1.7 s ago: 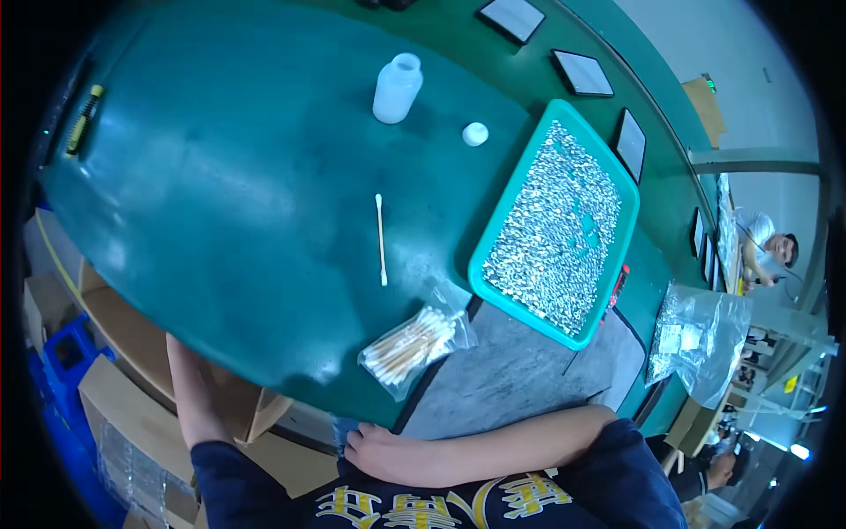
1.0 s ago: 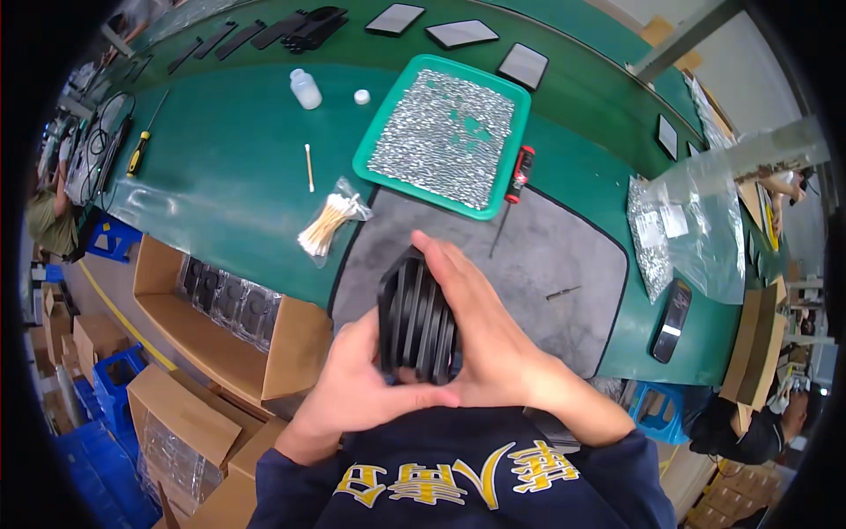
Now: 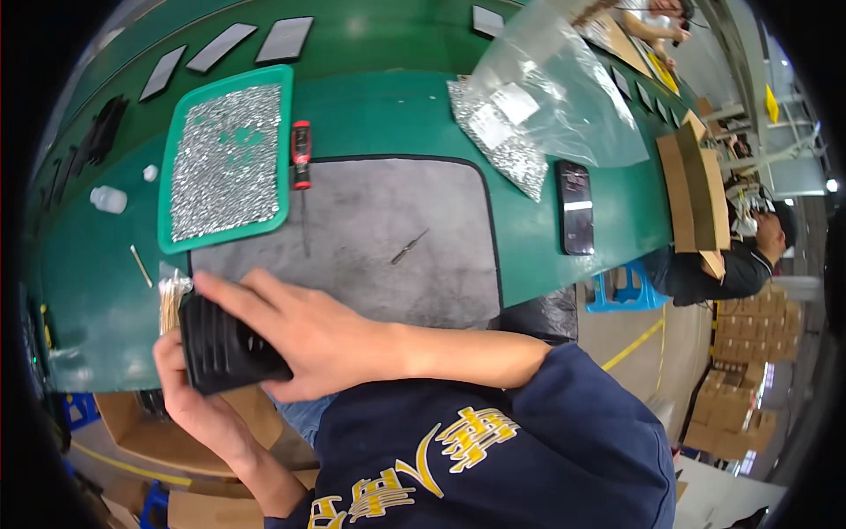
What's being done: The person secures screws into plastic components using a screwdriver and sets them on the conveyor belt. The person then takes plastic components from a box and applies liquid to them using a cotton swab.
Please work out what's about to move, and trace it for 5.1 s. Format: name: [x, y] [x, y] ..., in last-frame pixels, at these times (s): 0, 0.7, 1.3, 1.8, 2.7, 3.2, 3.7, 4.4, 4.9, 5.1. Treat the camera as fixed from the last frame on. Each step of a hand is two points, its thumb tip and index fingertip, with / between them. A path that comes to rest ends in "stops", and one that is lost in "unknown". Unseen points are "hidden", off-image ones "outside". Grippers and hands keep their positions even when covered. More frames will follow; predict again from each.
stack of black plastic plates: [231, 341] [274, 370] [300, 302] [247, 302] [283, 321] [245, 313] [245, 310] [249, 279] [257, 273] [260, 268]
left hand: [183, 355]/[170, 315] [339, 372]/[201, 289] [284, 323]/[318, 270] [301, 358]/[242, 281] [310, 330]/[249, 300] [255, 306]/[240, 285] [213, 300]/[244, 270] [226, 306]/[223, 270] [236, 301]/[232, 272] [246, 301]/[240, 273]
right hand: [279, 373]/[212, 278] [302, 365]/[234, 292] [311, 343]/[267, 257] [291, 339]/[255, 249] [272, 340]/[244, 278] [257, 296]/[249, 255] [266, 291]/[258, 247] [294, 241]/[289, 217] [293, 248]/[287, 236] [295, 249]/[289, 213]

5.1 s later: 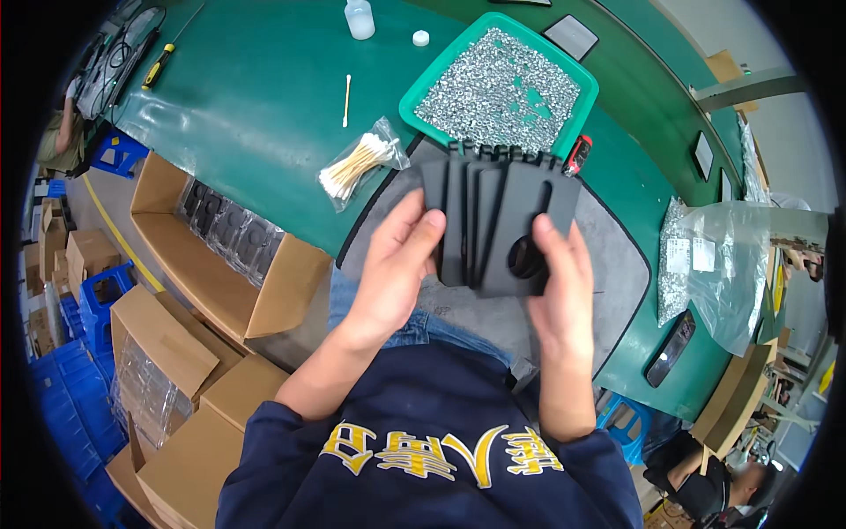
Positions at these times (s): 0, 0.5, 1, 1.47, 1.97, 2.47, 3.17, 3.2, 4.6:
stack of black plastic plates: [500, 220] [464, 254] [431, 331] [470, 235] [640, 64] [626, 59] [613, 50] stops
left hand: [449, 228]/[453, 198] [500, 303]/[445, 195] [445, 359]/[448, 265] [428, 359]/[465, 120] [441, 317]/[419, 237] [455, 323]/[454, 275] [438, 332]/[448, 293] [439, 328]/[450, 290] [466, 314]/[473, 271]
right hand: [531, 230]/[533, 195] [454, 289]/[490, 211] [458, 380]/[469, 219] [446, 351]/[516, 147] [624, 73]/[640, 70] [628, 67]/[650, 68] outside outside outside

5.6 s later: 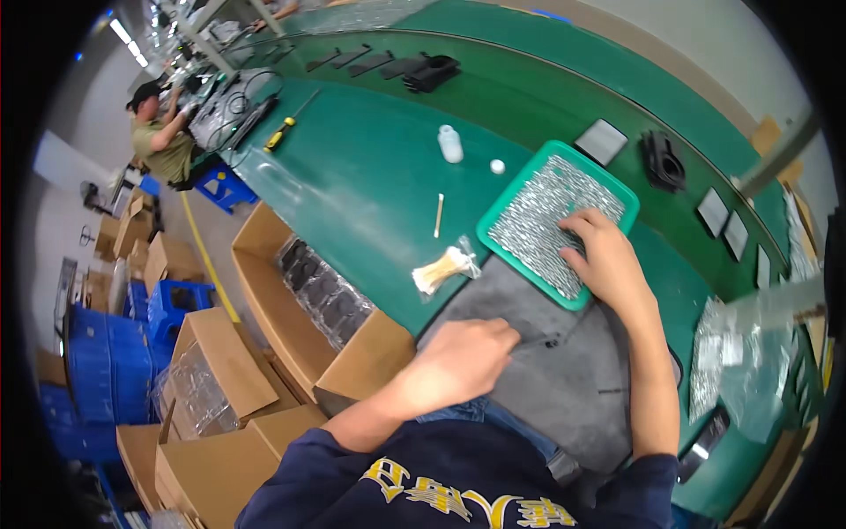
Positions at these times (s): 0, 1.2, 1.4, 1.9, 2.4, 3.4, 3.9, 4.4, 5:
black-edged gray plastic panel: [535, 341] [535, 335] [535, 334] [543, 339] [545, 340] [547, 334] [562, 343] [573, 356] [579, 362]
red and black screwdriver: [606, 274] [606, 274] [606, 274] [606, 274] [606, 274] [606, 274] [620, 271] [704, 291] [610, 358]
small silver screw: hidden hidden hidden [567, 342] [564, 339] [559, 333] [558, 349] [567, 361] hidden
left hand: [500, 359]/[505, 343] [501, 360]/[508, 346] [499, 350]/[501, 347] [500, 352]/[505, 344] [499, 353]/[507, 345] [502, 350]/[506, 342] [520, 350]/[518, 348] [523, 358]/[523, 358] [524, 362]/[521, 365]
right hand: [571, 249]/[568, 230] [594, 252]/[597, 233] [582, 316]/[586, 300] [569, 349]/[577, 331] [559, 354]/[555, 346] [568, 351]/[566, 346] [611, 279]/[623, 253] [717, 292]/[726, 247] [678, 317]/[664, 388]

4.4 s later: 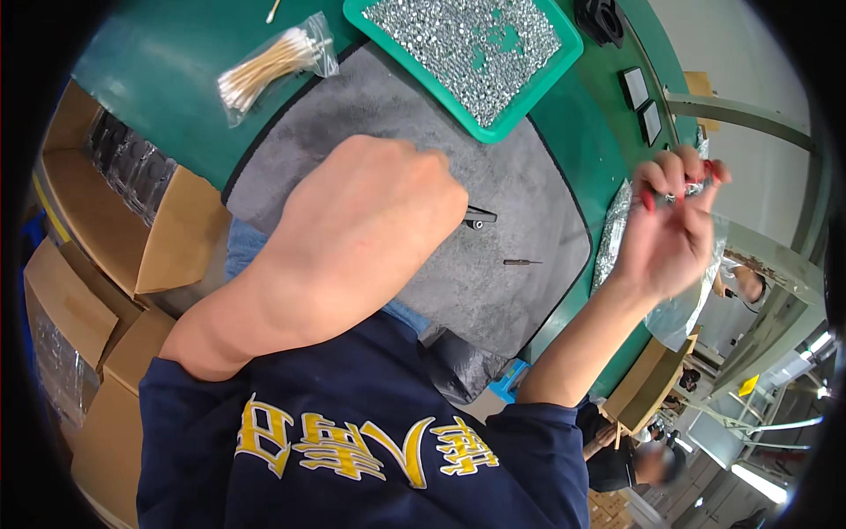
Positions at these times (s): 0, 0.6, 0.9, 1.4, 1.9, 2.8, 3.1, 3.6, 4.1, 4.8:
black-edged gray plastic panel: [476, 216] [487, 225] [489, 224] [484, 226] [480, 223] [441, 205] [432, 207] [428, 201] [439, 207] outside
red and black screwdriver: [677, 188] [592, 246] [572, 247] [569, 263] [568, 258] [549, 102] stops
left hand: [405, 216]/[405, 216] [408, 223]/[404, 228] [414, 224]/[410, 228] [410, 225]/[406, 233] [411, 228]/[410, 227] [419, 201]/[412, 192] [415, 209]/[408, 203] [400, 217]/[401, 203] [412, 218]/[413, 210] outside
right hand: [697, 199]/[716, 160] [751, 244]/[700, 329] [746, 271]/[684, 344] [719, 340]/[644, 378] [694, 377]/[622, 394] [708, 478]/[701, 484] [748, 515]/[724, 517] [667, 436]/[658, 423] [757, 455]/[772, 422] [601, 100]/[571, 121]

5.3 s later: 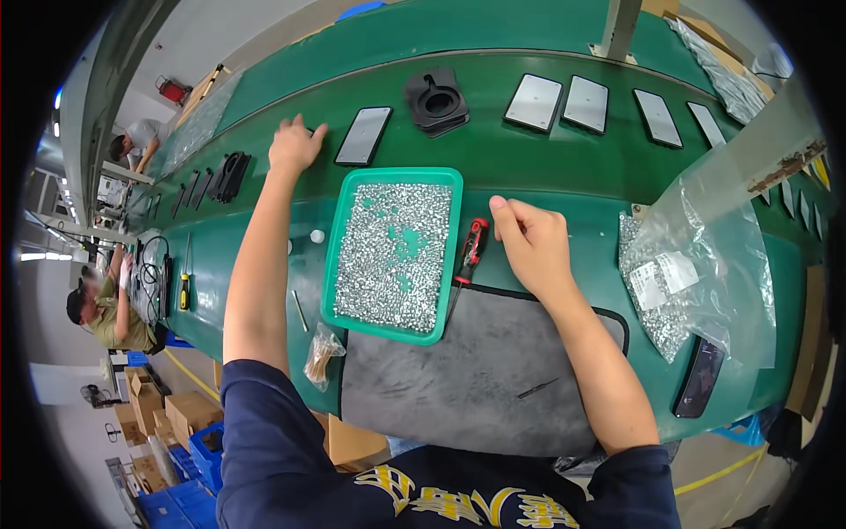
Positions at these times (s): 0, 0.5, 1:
black-edged gray plastic panel: [364, 136] [347, 113] [290, 203]
left hand: [322, 130]/[300, 127] [364, 132]/[335, 110] [338, 141]/[342, 121]
right hand: [497, 208]/[511, 239] [507, 192]/[518, 226] [503, 187]/[515, 223]

